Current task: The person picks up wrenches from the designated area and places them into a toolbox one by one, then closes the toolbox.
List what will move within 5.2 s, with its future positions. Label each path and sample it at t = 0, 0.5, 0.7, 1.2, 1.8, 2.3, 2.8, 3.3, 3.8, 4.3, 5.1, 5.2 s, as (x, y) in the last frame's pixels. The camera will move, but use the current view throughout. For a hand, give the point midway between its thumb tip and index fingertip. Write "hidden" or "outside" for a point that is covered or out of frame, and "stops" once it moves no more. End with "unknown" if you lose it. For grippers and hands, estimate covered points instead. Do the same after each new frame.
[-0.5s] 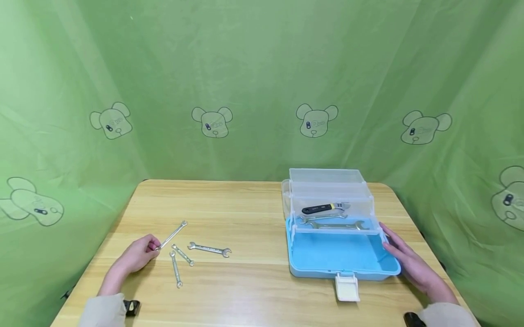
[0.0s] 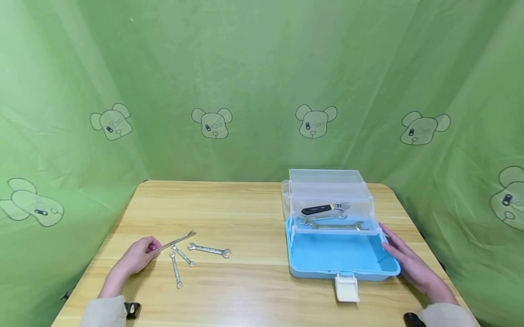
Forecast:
long silver wrench: (178, 241) (179, 237) (178, 238) (180, 228) (197, 217) (209, 209) (247, 211) (281, 212) (309, 215) (321, 216) (329, 219) (330, 219)
left hand: (175, 249) (176, 244) (175, 239) (175, 231) (191, 221) (206, 219) (241, 217) (277, 213) (302, 213) (315, 213) (326, 217) (328, 218)

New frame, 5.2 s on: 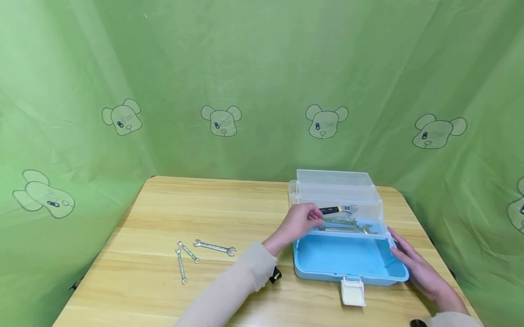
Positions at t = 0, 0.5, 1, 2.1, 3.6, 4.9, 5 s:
wide silver open-end wrench: (215, 247) (215, 247) (215, 247) (215, 247) (219, 248) (225, 251) (226, 251)
left hand: (335, 220) (339, 221) (343, 222) (319, 221) (218, 250) (224, 252) (223, 253)

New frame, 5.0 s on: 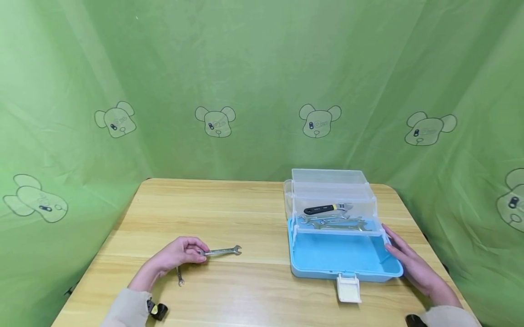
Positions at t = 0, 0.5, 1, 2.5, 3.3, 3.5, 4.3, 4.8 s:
wide silver open-end wrench: (221, 252) (222, 243) (225, 232) (296, 214) (319, 212) (323, 213) (331, 211) (337, 213)
left hand: (220, 254) (220, 246) (222, 239) (293, 218) (318, 214) (324, 214) (337, 213) (338, 215)

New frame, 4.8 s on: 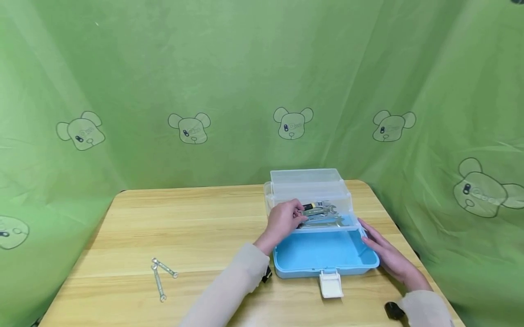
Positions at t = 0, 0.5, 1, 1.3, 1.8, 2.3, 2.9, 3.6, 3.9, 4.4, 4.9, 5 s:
smallest silver wrench: (165, 268) (165, 268) (165, 268) (165, 268) (165, 268) (165, 268) (165, 268) (166, 267) (167, 267) (171, 260) stops
left hand: (317, 213) (316, 214) (316, 214) (316, 214) (309, 216) (248, 230) (170, 253) (171, 262) stops

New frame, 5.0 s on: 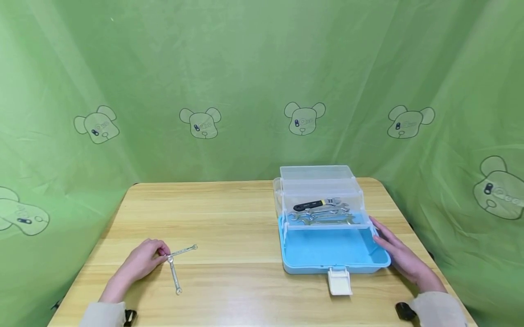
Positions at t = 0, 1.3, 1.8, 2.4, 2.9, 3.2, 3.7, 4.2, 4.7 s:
smallest silver wrench: (183, 251) (185, 243) (186, 243) (201, 217) (237, 198) (261, 190) (287, 187) (297, 189) (301, 187)
left hand: (183, 256) (186, 245) (187, 243) (201, 221) (237, 202) (259, 194) (288, 189) (300, 188) (304, 187)

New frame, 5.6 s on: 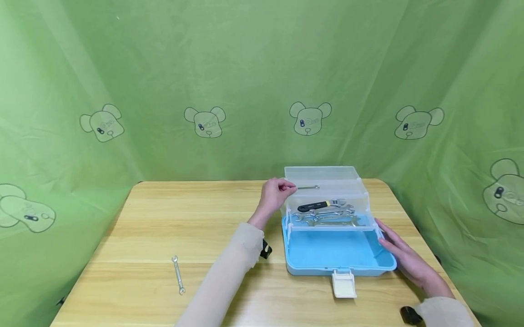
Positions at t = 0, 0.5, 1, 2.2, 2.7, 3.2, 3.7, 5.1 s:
small silver wrench: (178, 275) (178, 275) (178, 275) (178, 275) (193, 270) (194, 259) (198, 259) (202, 234)
left hand: (308, 188) (308, 188) (302, 188) (189, 259) (194, 260) (193, 258) (195, 256) (201, 233)

